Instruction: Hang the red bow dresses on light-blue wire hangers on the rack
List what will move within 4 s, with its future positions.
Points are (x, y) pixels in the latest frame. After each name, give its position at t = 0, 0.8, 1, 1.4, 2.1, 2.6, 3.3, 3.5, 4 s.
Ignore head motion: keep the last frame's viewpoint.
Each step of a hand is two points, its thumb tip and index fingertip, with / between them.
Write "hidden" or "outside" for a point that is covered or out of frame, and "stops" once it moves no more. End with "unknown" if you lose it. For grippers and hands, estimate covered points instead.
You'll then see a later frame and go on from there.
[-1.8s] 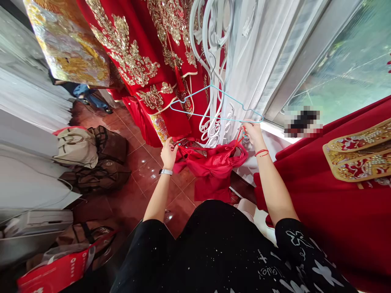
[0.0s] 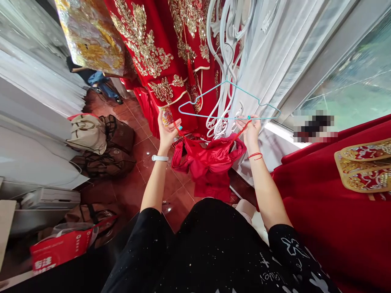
red bow dress: (210, 164) (211, 164) (212, 165) (216, 162) (225, 161) (224, 158) (219, 160) (218, 157) (216, 157)
left hand: (183, 126)/(164, 109) (193, 113)/(191, 108) (194, 113)/(190, 117) (197, 114)/(192, 121) (196, 115)/(190, 120) (192, 113)/(186, 119) (196, 113)/(191, 120) (198, 113)/(194, 119) (197, 127)/(190, 114)
right hand: (244, 118)/(250, 118) (242, 121)/(247, 121) (244, 118)/(248, 119) (272, 122)/(286, 114) unknown

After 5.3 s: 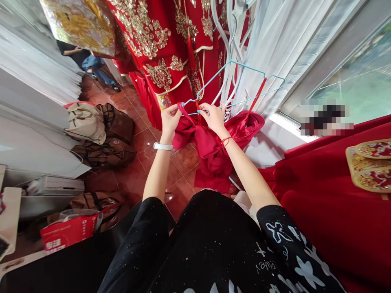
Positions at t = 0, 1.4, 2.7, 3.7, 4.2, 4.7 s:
left hand: (186, 107)/(182, 106) (200, 102)/(194, 99) (199, 103)/(193, 98) (188, 114)/(187, 117) (187, 103)/(177, 108) (200, 103)/(201, 93)
right hand: (200, 108)/(197, 110) (275, 114)/(278, 115) (274, 97)/(284, 83) unknown

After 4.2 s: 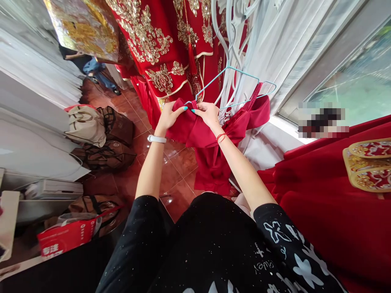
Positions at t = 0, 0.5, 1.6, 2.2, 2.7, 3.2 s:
red bow dress: (214, 142) (218, 146) (226, 144) stops
left hand: (188, 107)/(178, 111) (200, 107)/(201, 98) (255, 115)/(248, 115) (250, 118)/(245, 117) (256, 118)/(250, 119) (256, 107)/(257, 107)
right hand: (188, 110)/(192, 108) (219, 102)/(220, 94) (290, 114)/(288, 118) (270, 124)/(270, 124) (286, 95)/(286, 100) (253, 97)/(258, 90)

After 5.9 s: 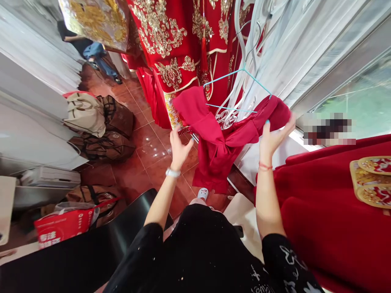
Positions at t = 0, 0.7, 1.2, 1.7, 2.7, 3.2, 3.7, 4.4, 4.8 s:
red bow dress: (220, 143) (222, 140) (224, 134) (225, 142) (220, 155) (213, 161) (210, 158) (214, 155) (218, 156)
light-blue wire hanger: (241, 90) (241, 90) (238, 94) (235, 97) (245, 106) (231, 92) (243, 101) (250, 98) (252, 96)
left hand: (192, 139)/(181, 127) (201, 95)/(197, 88) (179, 92)/(179, 87) (173, 106)/(177, 97) (184, 130)/(187, 133) unknown
right hand: (263, 127)/(270, 114) (271, 102)/(270, 95) (289, 98)/(280, 92) (291, 114)/(284, 110) unknown

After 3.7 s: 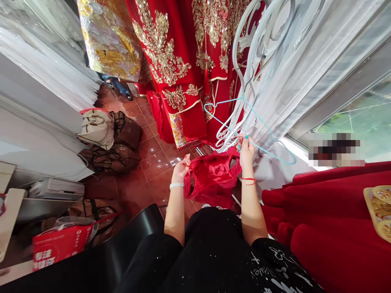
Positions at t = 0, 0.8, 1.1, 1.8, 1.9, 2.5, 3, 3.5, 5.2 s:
red bow dress: (213, 177) (216, 176) (220, 177) (227, 173) (233, 174) (229, 172) (224, 170) (218, 172) (229, 164)
light-blue wire hanger: (244, 123) (251, 121) (253, 119) (246, 119) (247, 119) (245, 118) (241, 115) (244, 117) (246, 116)
left hand: (188, 161)/(188, 157) (201, 137)/(201, 134) (212, 129)/(211, 131) (207, 128)/(205, 130) (206, 128)/(204, 131) (210, 129)/(209, 130) (201, 171)/(197, 175) (183, 140)/(179, 141) (211, 127)/(208, 128)
right hand: (246, 135)/(237, 139) (263, 129)/(258, 140) (260, 128)/(255, 141) (296, 150)/(331, 130) (304, 146)/(343, 120) (280, 125)/(285, 100) (226, 137)/(226, 135) (225, 132)/(224, 137) unknown

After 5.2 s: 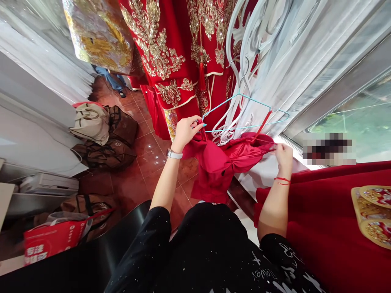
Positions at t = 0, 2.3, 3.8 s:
red bow dress: (222, 162) (215, 157) (230, 155)
light-blue wire hanger: (241, 113) (239, 113) (233, 111)
left hand: (204, 123)/(202, 125) (198, 127)/(196, 122) (263, 133)/(259, 132)

